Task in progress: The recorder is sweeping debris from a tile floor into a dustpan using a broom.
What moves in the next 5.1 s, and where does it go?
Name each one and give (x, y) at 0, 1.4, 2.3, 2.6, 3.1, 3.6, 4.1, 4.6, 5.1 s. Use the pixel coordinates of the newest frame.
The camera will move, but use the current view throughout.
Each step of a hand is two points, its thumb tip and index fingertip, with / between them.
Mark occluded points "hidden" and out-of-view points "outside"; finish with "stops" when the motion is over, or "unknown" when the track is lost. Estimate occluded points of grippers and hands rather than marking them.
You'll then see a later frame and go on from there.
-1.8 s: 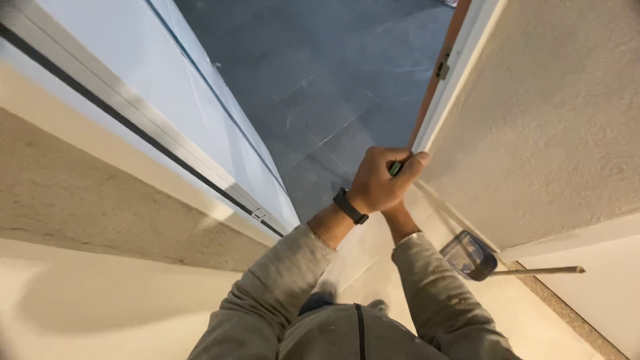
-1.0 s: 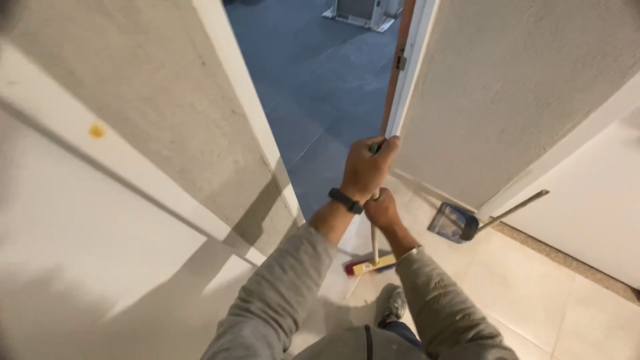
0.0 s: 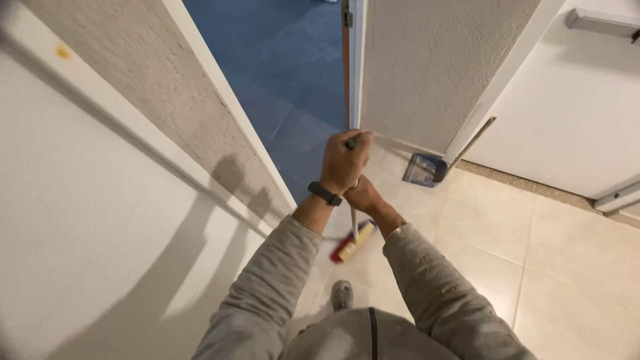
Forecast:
broom with red and blue bristles: (354, 200) (355, 262) (361, 266) (382, 274) (373, 273) (357, 257) (348, 249) (341, 250) (375, 221)
left hand: (372, 142)/(371, 159) (394, 218)/(373, 232) (406, 242)/(385, 252) (396, 257)/(385, 269) (410, 243)/(394, 258) (384, 229)/(387, 230) (374, 226)/(365, 232) (379, 227)/(364, 233) (415, 191)/(402, 201)
right hand: (332, 184)/(334, 177) (348, 234)/(353, 242) (360, 237)/(363, 243) (377, 252)/(381, 257) (375, 240)/(376, 239) (363, 228)/(368, 222) (350, 220)/(356, 208) (351, 215)/(359, 203) (378, 196)/(384, 184)

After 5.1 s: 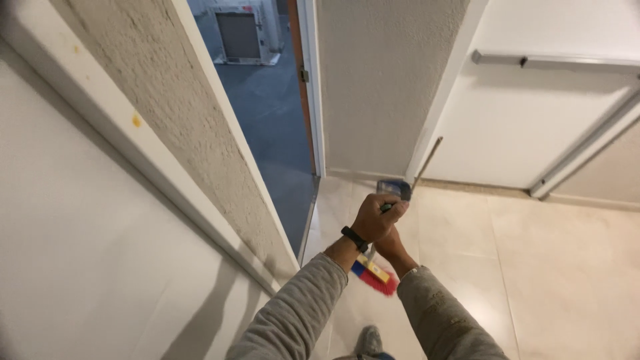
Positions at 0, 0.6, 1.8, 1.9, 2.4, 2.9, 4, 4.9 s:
broom with red and blue bristles: (374, 247) (401, 205) (369, 188) (373, 187) (368, 175) (383, 171) (381, 160) (412, 144)
left hand: (405, 207)/(396, 219) (424, 157)/(416, 173) (409, 118)/(402, 132) (405, 123)/(396, 139) (394, 114)/(382, 131) (400, 124)/(392, 137) (385, 145)/(383, 154) (414, 125)/(408, 135)
right hand: (366, 225)/(368, 213) (384, 201)/(385, 207) (360, 188)/(359, 196) (362, 187)/(363, 194) (356, 182)/(362, 193) (374, 177)/(375, 177) (442, 184)/(453, 180) (434, 175)/(440, 168)

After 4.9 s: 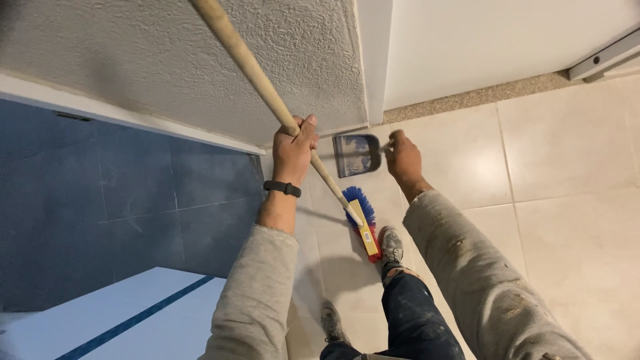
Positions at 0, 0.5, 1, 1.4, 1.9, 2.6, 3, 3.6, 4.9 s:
broom with red and blue bristles: (315, 160) (317, 173) (319, 199) (284, 199) (283, 189) outside outside outside outside
blue long-handled dustpan: (358, 155) (378, 179) (435, 208) (445, 269) (423, 297) outside outside outside outside
left hand: (313, 119)/(306, 139) (331, 144)/(323, 163) (334, 169)/(326, 187) (291, 173)/(288, 184) (293, 157)/(295, 168) (550, 358)/outside outside outside outside
right hand: (383, 151)/(392, 135) (417, 167)/(422, 159) (494, 250)/(507, 248) (488, 308)/(500, 310) (462, 341)/(474, 345) outside outside outside outside

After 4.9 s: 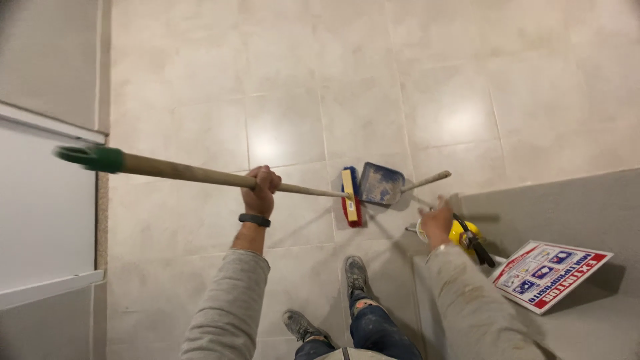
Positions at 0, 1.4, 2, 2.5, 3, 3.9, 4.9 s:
broom with red and blue bristles: (268, 185) outside outside outside outside outside outside
left hand: (264, 168)/(266, 186) outside outside outside outside outside outside
right hand: (420, 208)/(441, 193) outside outside outside outside outside outside

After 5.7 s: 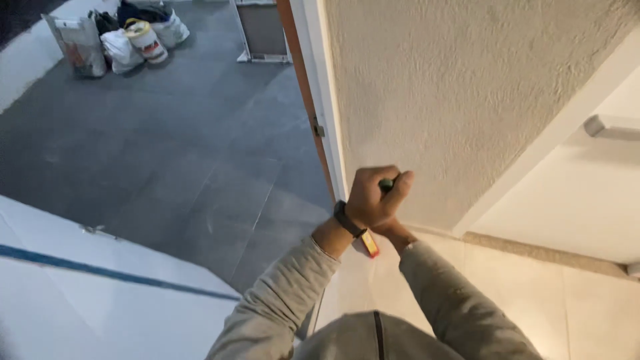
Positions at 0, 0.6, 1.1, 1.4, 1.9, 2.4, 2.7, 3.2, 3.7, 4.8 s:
broom with red and blue bristles: (378, 215) (367, 223) (377, 221) (367, 225) (424, 211) (423, 208) (422, 205) (420, 203) (374, 219) (498, 218)
left hand: (407, 178)/(386, 194) (411, 181)/(391, 198) (427, 186)/(399, 197) (436, 187)/(407, 196) (455, 218)/(425, 220) (456, 213)/(425, 216) (457, 209)/(426, 213) (455, 204)/(426, 210) (444, 181)/(416, 191) (536, 226)/(498, 222)
right hand: (355, 216)/(358, 197) (349, 219)/(354, 202) (359, 211)/(360, 202) (361, 210)/(363, 203) (369, 224)/(370, 219) (362, 220)/(364, 209) (362, 219)/(364, 210) (367, 219)/(365, 208) (361, 218)/(363, 207) (432, 226)/(433, 224)

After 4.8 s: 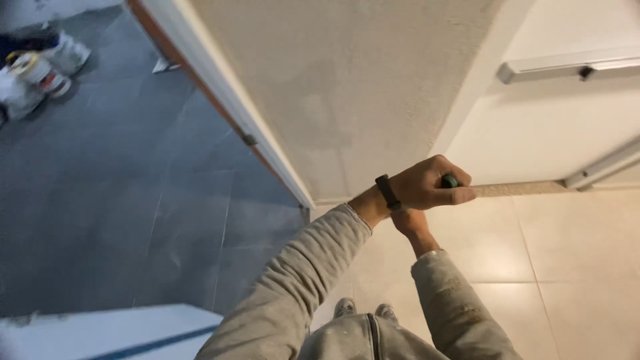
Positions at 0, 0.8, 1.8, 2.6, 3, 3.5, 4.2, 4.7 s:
broom with red and blue bristles: (442, 185) (370, 208) (379, 207) (430, 256) (423, 262) (460, 311) outside outside
left hand: (469, 196)/(435, 197) (402, 149)/(388, 173) (439, 152)/(410, 166) (498, 243)/(466, 245) (487, 268)/(450, 260) (475, 318)/(444, 312) outside outside
right hand: (388, 202)/(389, 199) (352, 201)/(350, 194) (373, 198)/(373, 195) (413, 242)/(418, 232) (410, 243)/(419, 229) (452, 291)/(449, 296) (485, 347)/(480, 355) (470, 322)/(473, 318)

